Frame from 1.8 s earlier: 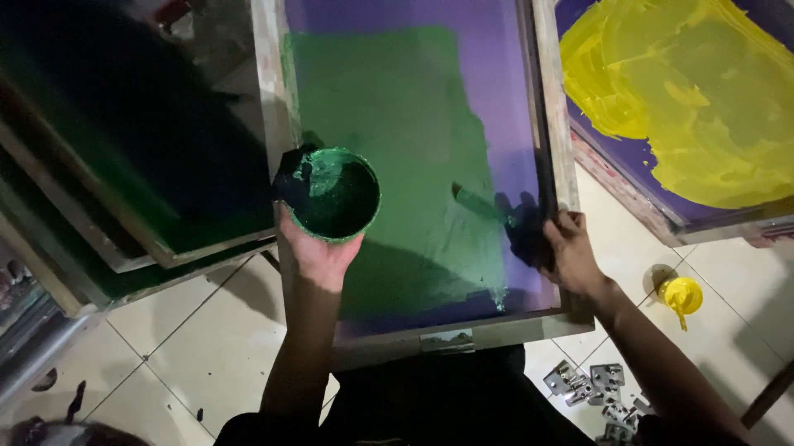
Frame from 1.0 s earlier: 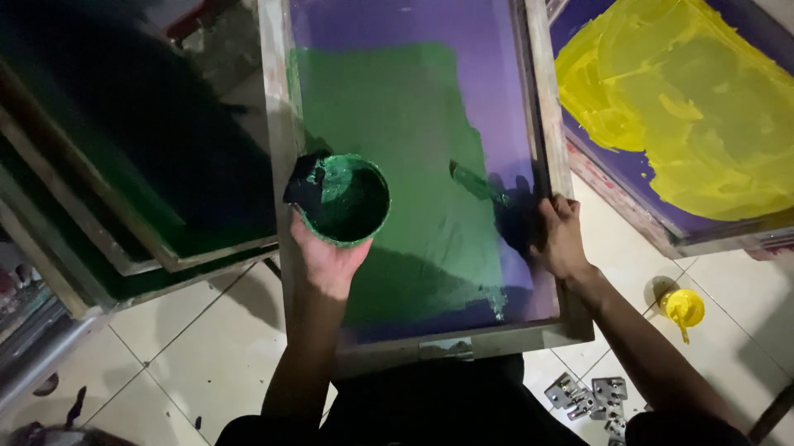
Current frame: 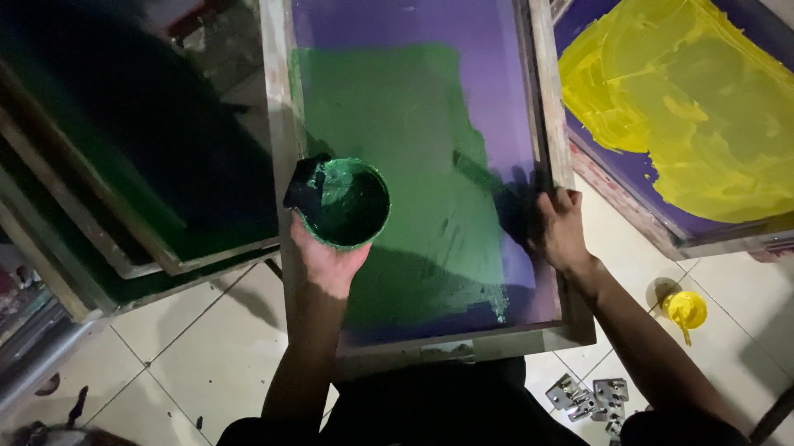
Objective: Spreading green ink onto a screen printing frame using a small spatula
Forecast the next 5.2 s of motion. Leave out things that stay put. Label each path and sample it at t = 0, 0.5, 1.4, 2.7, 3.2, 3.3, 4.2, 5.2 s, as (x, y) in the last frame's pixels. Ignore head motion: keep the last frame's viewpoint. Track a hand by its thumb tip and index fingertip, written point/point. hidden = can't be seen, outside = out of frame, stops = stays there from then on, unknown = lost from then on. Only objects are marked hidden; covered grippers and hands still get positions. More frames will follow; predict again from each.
green ink tub: (342, 204) (340, 204) (343, 204) (347, 206) (351, 207) (353, 205) (421, 223) (451, 256)
small ink-covered spatula: (502, 190) (517, 174) (512, 279) (559, 319) (573, 298) (573, 299) (584, 240) (609, 318)
left hand: (297, 192)/(327, 171) (297, 194)/(327, 170) (298, 188)/(331, 175) (320, 213)/(349, 176) (317, 211)/(346, 173) (319, 213)/(348, 175) (380, 215)/(413, 185) (408, 221)/(437, 216)
right hand: (524, 238)/(535, 209) (557, 224)/(564, 179) (547, 287)/(557, 282) (589, 326)/(576, 319) (613, 298)/(596, 299) (609, 296)/(594, 299) (644, 279)/(648, 269) (688, 348)/(661, 339)

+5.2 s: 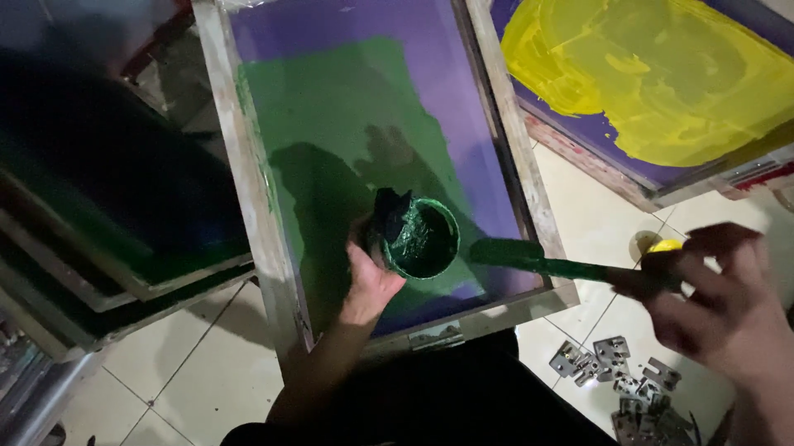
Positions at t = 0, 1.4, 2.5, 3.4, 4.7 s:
green ink tub: (416, 238) (354, 210) (318, 200) (307, 120) (254, 113)
small ink-covered spatula: (568, 268) (448, 237) (507, 178) (486, 212) (346, 213)
left hand: (369, 211)/(395, 201) (301, 201)/(336, 173) (274, 202)/(303, 172) (263, 138)/(302, 104) (219, 128)/(240, 103)
right hand: (643, 282)/(617, 278) (496, 263)/(483, 248) (550, 224)/(550, 215) (542, 232)/(529, 224) (375, 223)/(364, 207)

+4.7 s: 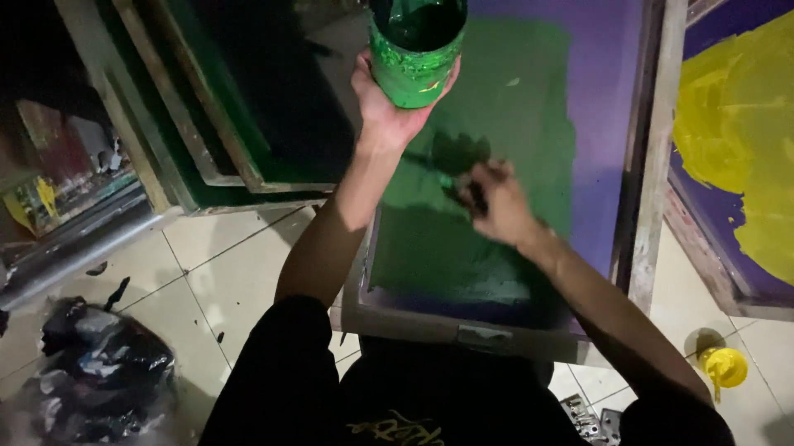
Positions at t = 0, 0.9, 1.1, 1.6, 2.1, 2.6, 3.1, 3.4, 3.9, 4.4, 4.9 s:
green ink tub: (416, 47) (424, 56) (426, 54) (426, 56) (427, 55) (427, 51) (431, 57) (433, 58) (432, 56) stops
small ink-covered spatula: (447, 182) (473, 272) (464, 288) (478, 306) (466, 294) (509, 288) (529, 291) (541, 313) (515, 301) (504, 302) (572, 213)
left hand: (376, 48)/(407, 31) (380, 54)/(415, 35) (383, 54)/(415, 35) (388, 55)/(413, 37) (391, 53)/(415, 36) (391, 55)/(420, 38) (392, 60)/(423, 40) (399, 58)/(430, 36) (398, 59)/(428, 39) (397, 59)/(428, 37) (391, 61)/(433, 38)
right hand: (470, 204)/(468, 185) (502, 316)/(484, 265) (496, 327)/(504, 329) (494, 316)/(487, 304) (498, 341)/(497, 325) (537, 321)/(521, 288) (560, 306)/(553, 290) (571, 329)/(559, 320) (539, 318)/(528, 304) (523, 321)/(514, 305) (592, 242)/(594, 241)

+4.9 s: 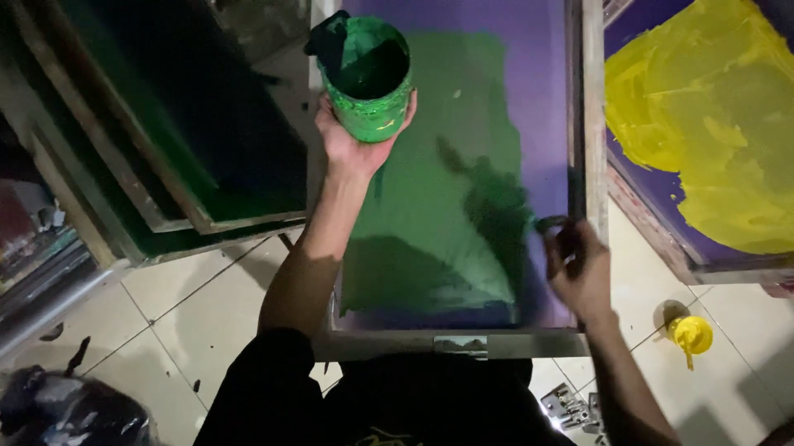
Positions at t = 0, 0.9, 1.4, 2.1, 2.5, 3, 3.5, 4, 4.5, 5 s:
green ink tub: (367, 77) (370, 77) (389, 91) (384, 86) (390, 89) (389, 97) (383, 103) (378, 102) (373, 101) (368, 103)
small ink-covered spatula: (524, 213) (477, 268) (488, 184) (456, 227) (464, 226) (465, 181) (448, 209) (459, 172) (432, 214) (468, 191)
left hand: (332, 88)/(369, 63) (335, 90)/(372, 65) (357, 92)/(382, 88) (354, 86)/(381, 84) (356, 88)/(387, 81) (362, 93)/(392, 91) (354, 97)/(393, 97) (348, 96)/(390, 95) (342, 92)/(386, 91) (340, 95)/(385, 90)
right hand: (546, 238)/(548, 237) (509, 290)/(507, 280) (521, 228)/(525, 198) (491, 254)/(495, 253) (493, 240)/(495, 241) (493, 232)/(501, 208) (480, 240)/(485, 239) (487, 212)/(498, 201) (460, 232)/(473, 242) (500, 231)/(507, 218)

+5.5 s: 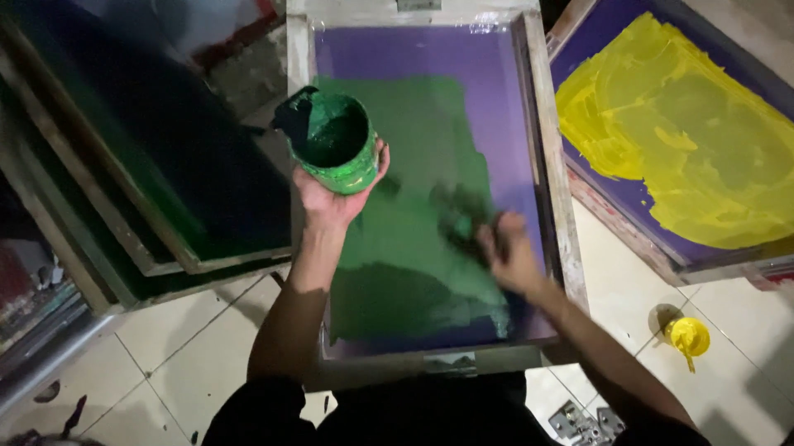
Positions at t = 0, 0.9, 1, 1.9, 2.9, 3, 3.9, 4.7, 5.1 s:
green ink tub: (334, 141) (323, 135) (324, 137) (328, 135) (329, 133) (331, 138) (332, 133) (357, 141) (382, 157)
small ink-covered spatula: (457, 222) (456, 205) (464, 201) (489, 198) (514, 207) (517, 213) (514, 250) (489, 262) (517, 184)
left hand: (301, 135)/(353, 127) (293, 136)/(344, 126) (293, 136)/(345, 126) (294, 136)/(349, 125) (299, 134)/(353, 125) (299, 134)/(353, 125) (299, 133)/(355, 126) (323, 136)/(376, 131) (351, 148)/(392, 149)
right hand: (500, 226)/(502, 231) (487, 215)/(490, 214) (492, 207)/(492, 208) (516, 252)/(525, 216) (534, 271)/(552, 237) (534, 262)/(549, 236) (530, 293)/(541, 271) (515, 306)/(526, 270) (524, 237)/(544, 206)

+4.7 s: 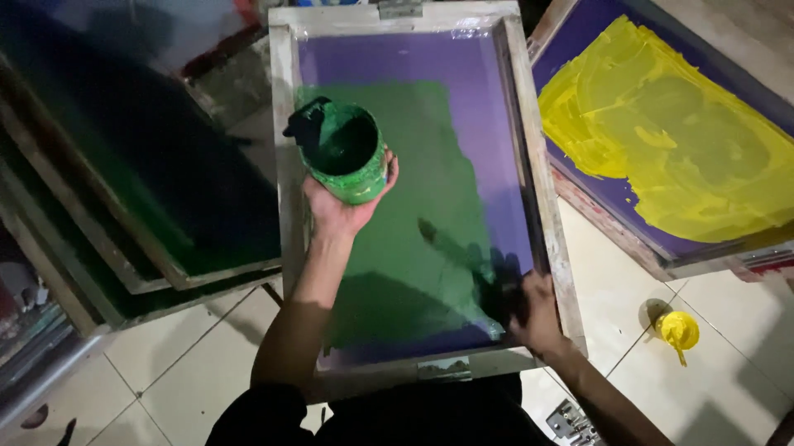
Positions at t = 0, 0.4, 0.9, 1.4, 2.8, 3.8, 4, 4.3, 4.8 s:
green ink tub: (345, 151) (371, 166) (372, 166) (364, 164) (330, 160) (298, 158) (287, 159) (274, 162) (261, 162)
small ink-covered spatula: (481, 266) (505, 188) (491, 224) (488, 183) (456, 138) (428, 104) (409, 104) (369, 109) (346, 104)
left hand: (311, 147)/(364, 141) (339, 158)/(380, 158) (341, 157)/(376, 155) (339, 154)/(371, 153) (296, 148)/(349, 145) (265, 150)/(320, 141) (252, 155)/(308, 143) (239, 161)/(299, 145) (227, 163)/(288, 146)
right hand: (509, 309)/(517, 272) (514, 240)/(532, 209) (508, 259)/(517, 235) (504, 229)/(513, 199) (482, 166)/(490, 139) (450, 126)/(445, 114) (430, 128)/(431, 112) (372, 151)/(389, 120) (362, 146)/(368, 106)

